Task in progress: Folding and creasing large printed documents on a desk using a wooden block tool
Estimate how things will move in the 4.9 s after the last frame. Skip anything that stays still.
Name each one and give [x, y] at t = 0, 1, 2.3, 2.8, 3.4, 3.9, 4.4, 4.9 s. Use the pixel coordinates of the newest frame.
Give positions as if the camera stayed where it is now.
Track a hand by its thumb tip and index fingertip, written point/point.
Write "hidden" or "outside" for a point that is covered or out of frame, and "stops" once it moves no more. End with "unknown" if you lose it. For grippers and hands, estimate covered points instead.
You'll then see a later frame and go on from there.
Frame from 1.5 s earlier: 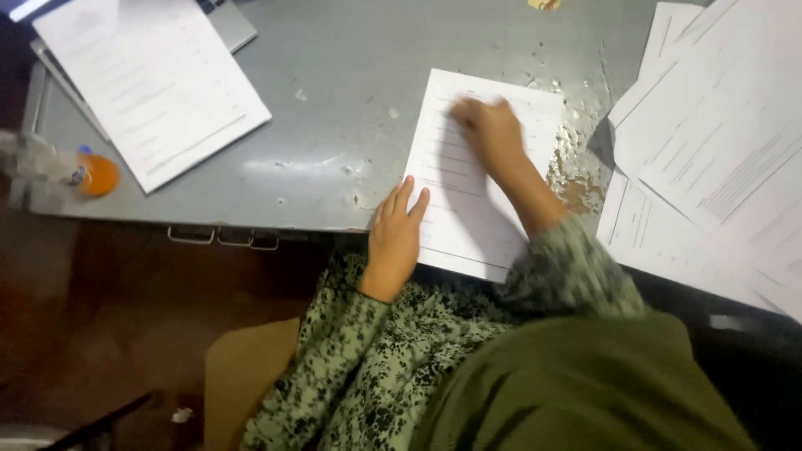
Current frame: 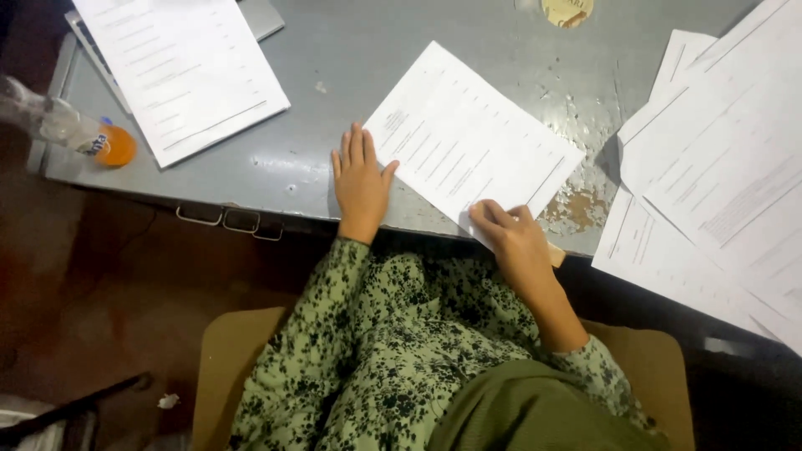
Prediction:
folded printed document: [471, 144] [465, 136] [387, 131] [395, 121] [437, 119] [448, 149] [405, 212] [367, 213]
wooden block: [541, 248] [594, 266] [420, 184] [422, 168] [468, 197] [611, 244] [584, 186] [584, 186]
left hand: [398, 162]/[366, 133] [398, 177]/[358, 154] [469, 245]/[449, 216] [468, 240]/[438, 212] [389, 208]/[382, 179] [402, 196]/[372, 185] [328, 203]/[301, 183] [281, 240]/[290, 220]
right hand: [486, 228]/[465, 215] [540, 259]/[511, 240] [371, 192]/[351, 192] [368, 180]/[357, 181] [414, 205]/[398, 199] [569, 218]/[544, 200] [464, 227]/[470, 193] [420, 253]/[421, 225]

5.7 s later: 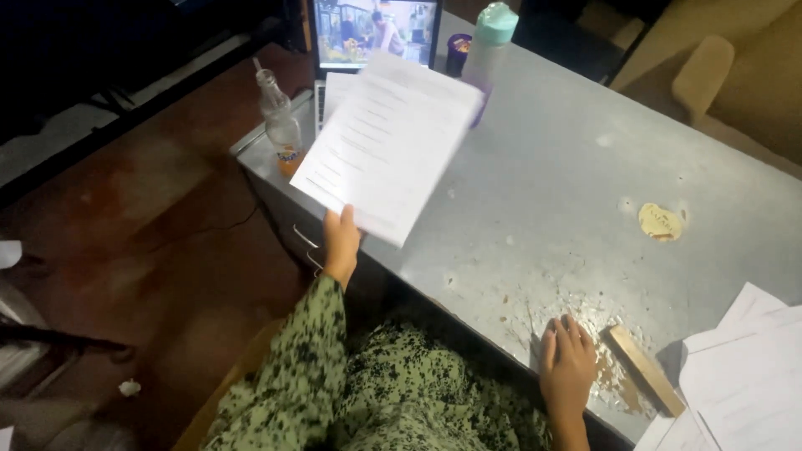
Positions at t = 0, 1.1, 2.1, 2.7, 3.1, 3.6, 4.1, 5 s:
folded printed document: [387, 147] [369, 126] [396, 138] stops
wooden block: [645, 371] [645, 371] [675, 373] [529, 313] [516, 294] [418, 210] [369, 169] [385, 172]
large printed sheet with paragraphs: [761, 395] [761, 395] [761, 395] [761, 395] [761, 395] [761, 395] outside outside
left hand: [348, 206]/[345, 196] [375, 181]/[373, 190] [400, 205]/[405, 217] [487, 289]/[492, 274] [489, 295]/[508, 285] [395, 222]/[406, 210] [361, 196]/[364, 180] [377, 184]/[379, 182]
right hand: [549, 335]/[556, 321] [553, 335]/[557, 319] [612, 344]/[624, 326] [526, 323]/[526, 313] [709, 390]/[785, 442] [704, 414]/[741, 416] [715, 398]/[763, 408] [731, 399]/outside

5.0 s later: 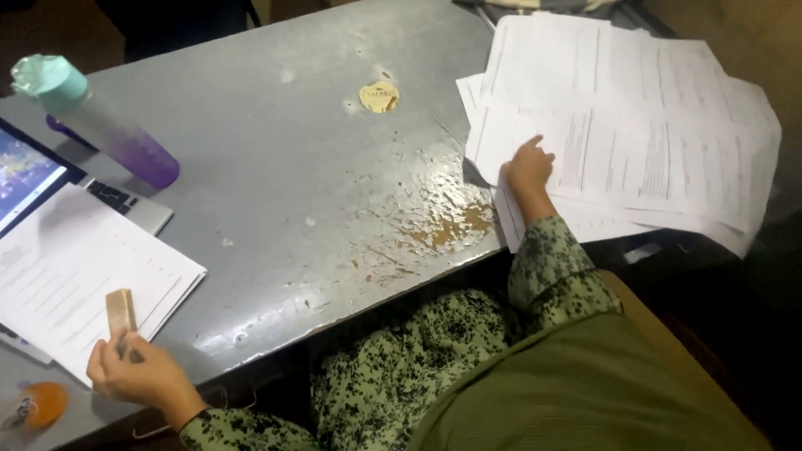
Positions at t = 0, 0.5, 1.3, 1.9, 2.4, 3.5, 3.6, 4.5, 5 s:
wooden block: [122, 321] [121, 320] [112, 340] stops
large printed sheet with paragraphs: [620, 125] [624, 122] [592, 155] [388, 220] [373, 227] [385, 233] [395, 228] [396, 224] [380, 207]
large printed sheet with lines: hidden hidden hidden [456, 170] [432, 212] stops
left hand: [131, 336]/[130, 332] [128, 338]/[128, 331] [285, 285]/[291, 272] [316, 326]/[276, 302] [400, 348]/[332, 295] [248, 359]/[236, 336] [243, 351]/[236, 330] [332, 292]/[319, 279] [295, 318]/[297, 312]
right hand: [510, 162]/[543, 135] [538, 169]/[541, 133] [459, 213]/[453, 192] [449, 254]/[452, 228] [433, 248]/[451, 216] [479, 231]/[479, 225] [496, 229]/[496, 217] [482, 256]/[477, 247] [461, 289]/[461, 298]

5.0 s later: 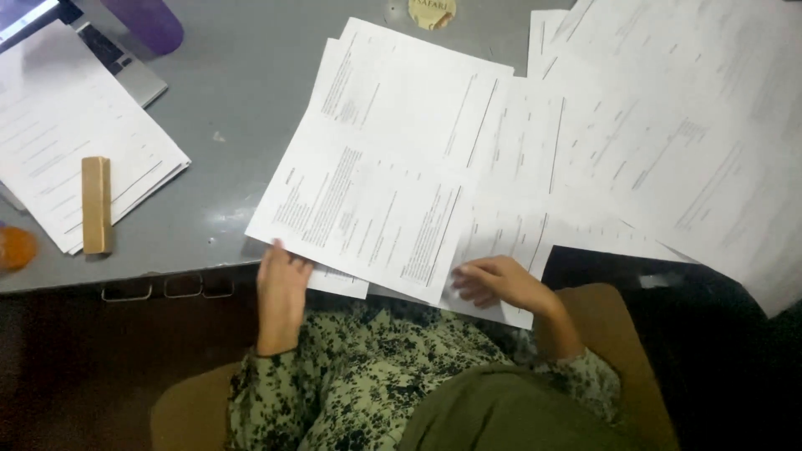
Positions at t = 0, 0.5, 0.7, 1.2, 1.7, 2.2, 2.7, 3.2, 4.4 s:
large printed sheet with paragraphs: [386, 160] [392, 184] [409, 215] [354, 208] [348, 225] [352, 226] [353, 220] [359, 220] [395, 211]
left hand: [274, 245]/[280, 237] [348, 270]/[323, 250] [330, 287]/[316, 271] [310, 279]/[312, 262] [296, 254]/[303, 251] [313, 256]/[307, 249] [324, 259]/[299, 242] [327, 264]/[310, 241] [287, 266]/[275, 239]
right hand: [455, 267]/[454, 274] [460, 236]/[447, 239] [504, 226]/[516, 213] [380, 327]/[358, 289] [447, 250]/[449, 238] [421, 267]/[421, 245] [431, 260]/[424, 244] [429, 309]/[432, 225] [510, 236]/[571, 219]

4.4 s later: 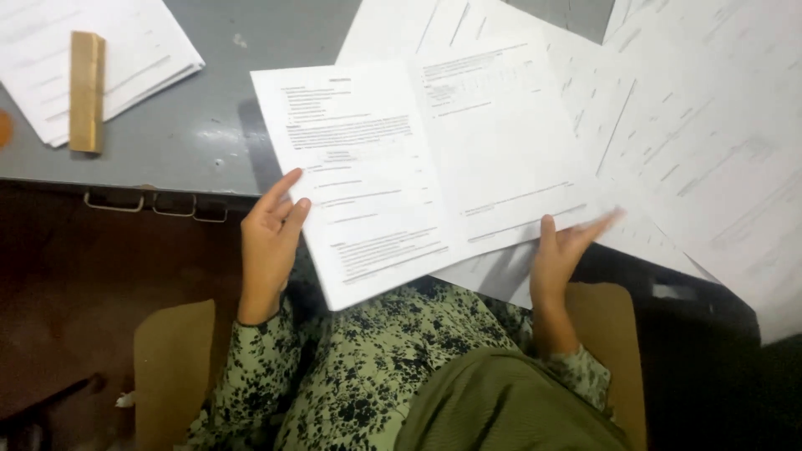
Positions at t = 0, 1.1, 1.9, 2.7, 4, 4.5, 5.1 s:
wooden block: [86, 93] [86, 93] [86, 93] [86, 93] [83, 97] [124, 100] [479, 145]
large printed sheet with paragraphs: [432, 165] [464, 125] [444, 115] [440, 122] [409, 99] [409, 99] [405, 87]
large printed sheet with lines: [501, 25] [501, 25] [501, 25] [501, 25] [452, 178] [487, 155] [487, 155]
left hand: [306, 204]/[297, 171] [358, 172]/[337, 163] [373, 156]/[329, 126] [399, 194]/[424, 168] [142, 130]/[74, 114] [130, 149]/[122, 144] [380, 201]/[389, 172]
right hand: [542, 217]/[614, 211] [539, 186]/[533, 187] [518, 163]/[563, 140] [527, 152]/[545, 132] [512, 133]/[534, 89] [509, 185]/[509, 153] [469, 163]/[481, 129]

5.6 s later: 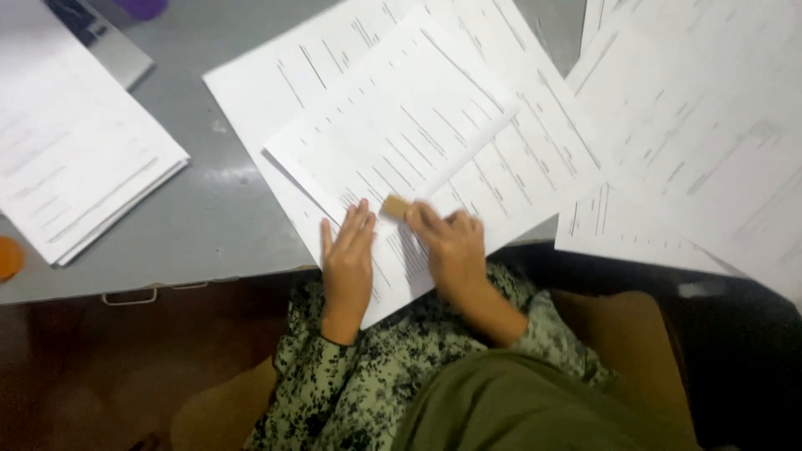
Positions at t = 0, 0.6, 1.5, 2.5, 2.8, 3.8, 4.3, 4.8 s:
wooden block: [411, 215] [424, 191] [384, 230] [337, 239] [296, 211] [339, 253] [536, 172] [552, 177]
large printed sheet with paragraphs: [391, 125] [388, 126] [383, 131] [382, 134] [378, 134] [375, 138] [389, 128] [402, 117]
left hand: [375, 236]/[375, 214] [369, 237]/[374, 215] [349, 233]/[344, 197] [385, 271]/[370, 248] [389, 273]/[370, 249] [330, 261]/[329, 224] [364, 234]/[355, 221] [388, 221]/[374, 214]
right hand: [428, 232]/[408, 214] [450, 198]/[441, 189] [384, 252]/[368, 260] [361, 255]/[332, 235] [322, 227]/[288, 204] [364, 274]/[333, 257] [517, 165]/[511, 141] [526, 187]/[472, 187]

